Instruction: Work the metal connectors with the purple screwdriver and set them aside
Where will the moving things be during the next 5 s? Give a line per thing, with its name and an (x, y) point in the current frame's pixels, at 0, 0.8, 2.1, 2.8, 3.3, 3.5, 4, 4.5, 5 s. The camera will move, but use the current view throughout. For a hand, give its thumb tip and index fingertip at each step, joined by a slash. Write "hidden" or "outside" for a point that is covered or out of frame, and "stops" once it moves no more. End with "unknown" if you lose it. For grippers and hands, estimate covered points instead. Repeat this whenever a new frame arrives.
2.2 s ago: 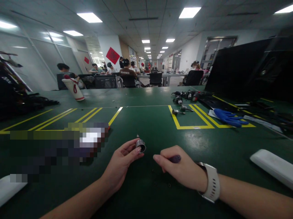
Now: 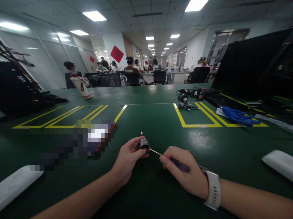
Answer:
purple screwdriver: (171, 159) (168, 162) (179, 161) (179, 161) (174, 151) (172, 153) (170, 156) (169, 158) (167, 160)
round metal connector: (144, 144) (145, 144) (147, 146) (148, 146) stops
left hand: (149, 149)/(145, 138) (149, 148)/(146, 138) (149, 149)/(148, 139) (149, 150)/(148, 139) (148, 148)/(147, 138) (149, 148)/(148, 138) (151, 149)/(151, 137) stops
right hand: (161, 158)/(163, 169) (159, 159)/(161, 168) (170, 147)/(180, 168) (163, 152)/(179, 172) (170, 141)/(172, 157) (166, 148)/(166, 162) (162, 153)/(162, 164) (159, 157)/(160, 166) (159, 160)/(159, 168)

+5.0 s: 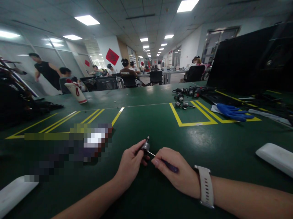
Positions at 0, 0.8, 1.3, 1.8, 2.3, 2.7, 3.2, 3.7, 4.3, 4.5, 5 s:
purple screwdriver: (163, 161) (166, 159) (183, 154) (180, 157) (176, 147) (171, 156) (167, 162) (167, 167) (169, 168) stops
right hand: (154, 162)/(155, 169) (158, 158)/(160, 169) (167, 153)/(188, 165) (164, 158)/(183, 169) (172, 136)/(178, 153) (163, 153)/(167, 166) (159, 161)/(166, 173) (158, 166)/(161, 175) (159, 167)/(168, 178) (158, 166)/(167, 177) (158, 167)/(164, 177)

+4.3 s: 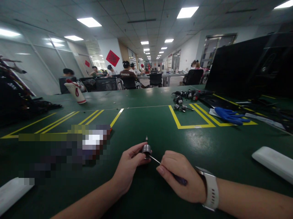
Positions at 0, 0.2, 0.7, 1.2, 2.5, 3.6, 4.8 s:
purple screwdriver: (168, 170) (168, 169) (167, 171) (166, 169) (168, 166) (173, 173) (182, 111)
round metal connector: (146, 150) (147, 151) (147, 150) (147, 149) (147, 149) (148, 152) (181, 110)
left hand: (147, 153)/(149, 142) (148, 153)/(149, 143) (149, 150)/(148, 142) (148, 152)/(147, 142) (150, 151)/(146, 143) (150, 152)/(150, 145) (164, 154)/(161, 143)
right hand: (159, 169)/(168, 180) (158, 167)/(167, 179) (157, 168)/(163, 178) (157, 169)/(162, 178) (160, 163)/(164, 174) (163, 173)/(163, 179) (178, 114)/(177, 110)

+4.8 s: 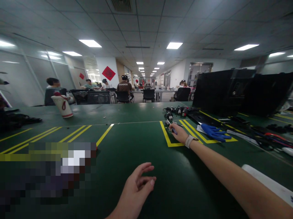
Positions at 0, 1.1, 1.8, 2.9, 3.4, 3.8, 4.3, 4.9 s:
purple screwdriver: (173, 128) (164, 146) (159, 152) (171, 165) (166, 182) (165, 185) (164, 178) (166, 173)
round metal connector: hidden (152, 147) (140, 166) (137, 178) (133, 172) (135, 176) (137, 180) (139, 186)
left hand: (153, 180)/(151, 165) (153, 175)/(147, 156) (138, 165)/(145, 163) (131, 174)/(141, 169) (142, 178)/(140, 170) (145, 186)/(142, 177) (145, 190)/(143, 180) (141, 194)/(145, 185)
right hand: (169, 131)/(168, 127) (157, 150)/(160, 147) (152, 152)/(151, 155) (164, 159)/(160, 168) (154, 181)/(155, 197) (154, 184)/(155, 197) (153, 174)/(153, 189) (156, 168)/(156, 183)

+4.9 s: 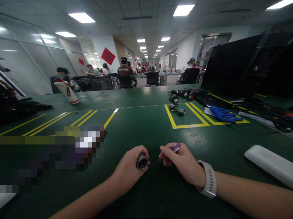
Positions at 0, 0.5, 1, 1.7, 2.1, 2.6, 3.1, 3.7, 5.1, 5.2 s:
purple screwdriver: (169, 151) (168, 160) (168, 160) (172, 149) (176, 169) (176, 178) (171, 181) (173, 186) (176, 178) (176, 178)
round metal connector: (142, 162) (142, 158) (142, 161) (145, 161) (147, 165) (147, 169) stops
left hand: (146, 167)/(149, 161) (148, 167)/(148, 158) (146, 168)/(149, 159) (147, 174)/(151, 156) (150, 172)/(154, 160) (151, 171)/(157, 162) (151, 173)/(158, 161) (152, 171)/(159, 161) (153, 167)/(158, 161) (153, 168)/(158, 161)
right hand: (159, 147)/(160, 159) (159, 156)/(161, 170) (159, 156)/(163, 172) (167, 139)/(167, 152) (165, 165)/(165, 182) (162, 173)/(161, 187) (164, 177)/(159, 181) (160, 183)/(161, 190) (170, 176)/(168, 183) (170, 176)/(168, 182)

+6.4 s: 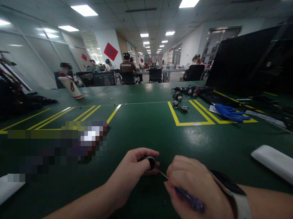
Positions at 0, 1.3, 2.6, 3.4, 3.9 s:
purple screwdriver: (179, 190) (179, 169) (181, 179) (181, 174) (181, 174)
left hand: (156, 161)/(160, 154) (157, 168)/(158, 154) (157, 164)/(160, 156) (156, 167)/(161, 154) (156, 167)/(160, 154)
right hand: (172, 183)/(169, 194) (174, 170)/(173, 176) (174, 176)/(173, 185) (176, 172)/(174, 180) (176, 171)/(174, 179)

